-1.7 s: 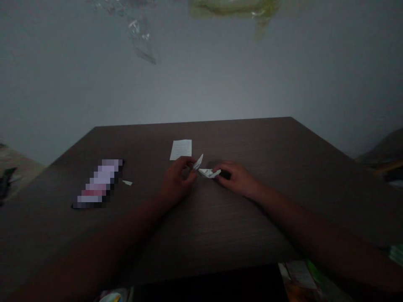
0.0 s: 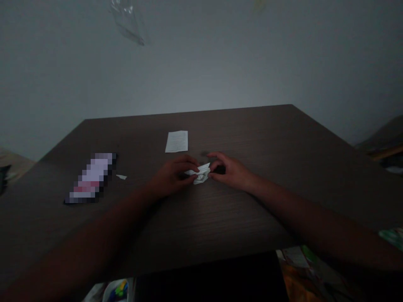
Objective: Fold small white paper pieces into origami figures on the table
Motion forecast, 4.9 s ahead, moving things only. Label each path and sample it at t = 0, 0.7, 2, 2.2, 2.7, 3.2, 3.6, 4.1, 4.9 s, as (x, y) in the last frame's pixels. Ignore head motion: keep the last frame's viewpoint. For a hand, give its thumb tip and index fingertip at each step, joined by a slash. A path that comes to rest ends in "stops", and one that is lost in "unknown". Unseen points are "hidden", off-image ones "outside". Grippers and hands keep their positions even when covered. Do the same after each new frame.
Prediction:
left hand: (196, 176)/(199, 174) (198, 185)/(201, 179) (198, 184)/(199, 182) (197, 184)/(199, 182) (195, 181)/(200, 177) (195, 180)/(199, 178) (197, 178)/(200, 181) (196, 180)/(201, 181) (198, 183)/(201, 185)
right hand: (207, 177)/(203, 157) (208, 176)/(202, 160) (210, 185)/(206, 183) (209, 184)/(207, 184) (212, 180)/(210, 181) (211, 178)/(210, 180) (212, 178)/(211, 181) (210, 181)/(205, 180) (210, 182)/(207, 181)

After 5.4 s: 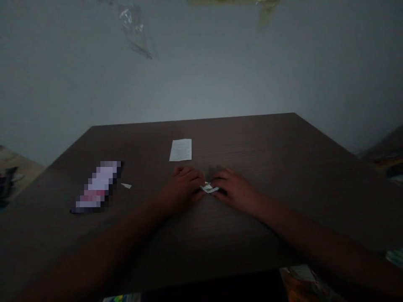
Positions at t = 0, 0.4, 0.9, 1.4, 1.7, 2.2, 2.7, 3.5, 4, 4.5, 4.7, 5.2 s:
folded white paper figure: (209, 188) (210, 183) (212, 184) (211, 181) (214, 169) (218, 161) stops
printed white paper sheet: (181, 149) (181, 149) (181, 149) (181, 149) (181, 149) (198, 166) (203, 173) (213, 191) (214, 193) (212, 192) stops
left hand: (201, 190)/(204, 189) (202, 186)/(204, 188) (206, 187)/(203, 190) (202, 185)/(205, 184) (193, 173)/(190, 160) (205, 187)/(207, 181) (198, 179)/(202, 177) (205, 196)/(209, 196) (206, 198)/(215, 193) (207, 198)/(216, 192) (206, 196)/(213, 190) (209, 194)/(214, 189)
right hand: (212, 192)/(208, 189) (215, 186)/(212, 186) (217, 188)/(214, 188) (217, 185)/(211, 184) (220, 176)/(215, 176) (224, 170)/(217, 162) (216, 188)/(207, 183) (220, 183)/(215, 174) (217, 176)/(218, 172) (220, 177)/(225, 179) (217, 181)/(220, 184) (219, 178)/(223, 183)

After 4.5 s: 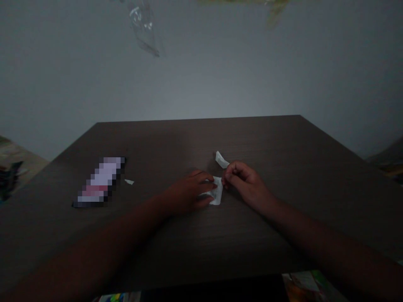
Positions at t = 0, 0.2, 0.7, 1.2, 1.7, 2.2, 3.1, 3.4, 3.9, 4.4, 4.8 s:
printed white paper sheet: (215, 190) (215, 191) (214, 189) (217, 189) (212, 184) (210, 183) (215, 185) (216, 182) (218, 183) (218, 185) (210, 191)
tiny white paper scrap: (130, 182) (130, 182) (130, 182) (130, 182) (130, 182) (125, 181) (160, 121) stops
left hand: (209, 197)/(218, 192) (208, 195)/(215, 189) (211, 194)/(217, 188) (213, 193)/(217, 188) (204, 184)/(198, 168) (178, 173)/(168, 164) (160, 157)/(167, 154) (166, 160)/(173, 158) (152, 153)/(158, 157) (159, 155)/(164, 159) (199, 191)/(203, 189)
right hand: (223, 175)/(228, 177) (220, 179)/(223, 183) (223, 177)/(226, 182) (221, 176)/(230, 181) (227, 183)/(223, 174) (226, 182)/(222, 175) (230, 179)/(226, 163) (232, 176)/(227, 160) (233, 177)/(228, 163) (231, 178)/(226, 164) (224, 185)/(219, 174)

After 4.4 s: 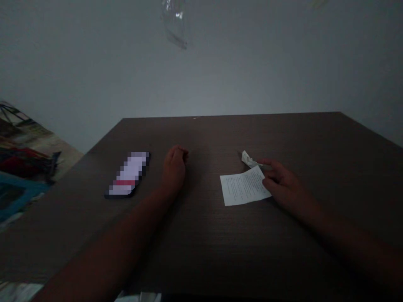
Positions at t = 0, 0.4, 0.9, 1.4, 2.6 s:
printed white paper sheet: (244, 186) (236, 192) (236, 196) (233, 197) (233, 192)
left hand: (182, 151)/(187, 155) (223, 191)/(227, 189) (222, 202)/(230, 197) (227, 204)/(232, 184) (213, 195)/(219, 194)
right hand: (259, 180)/(252, 164) (252, 187)/(245, 175) (251, 184)/(245, 186) (245, 197)/(232, 197) (239, 200)/(226, 195)

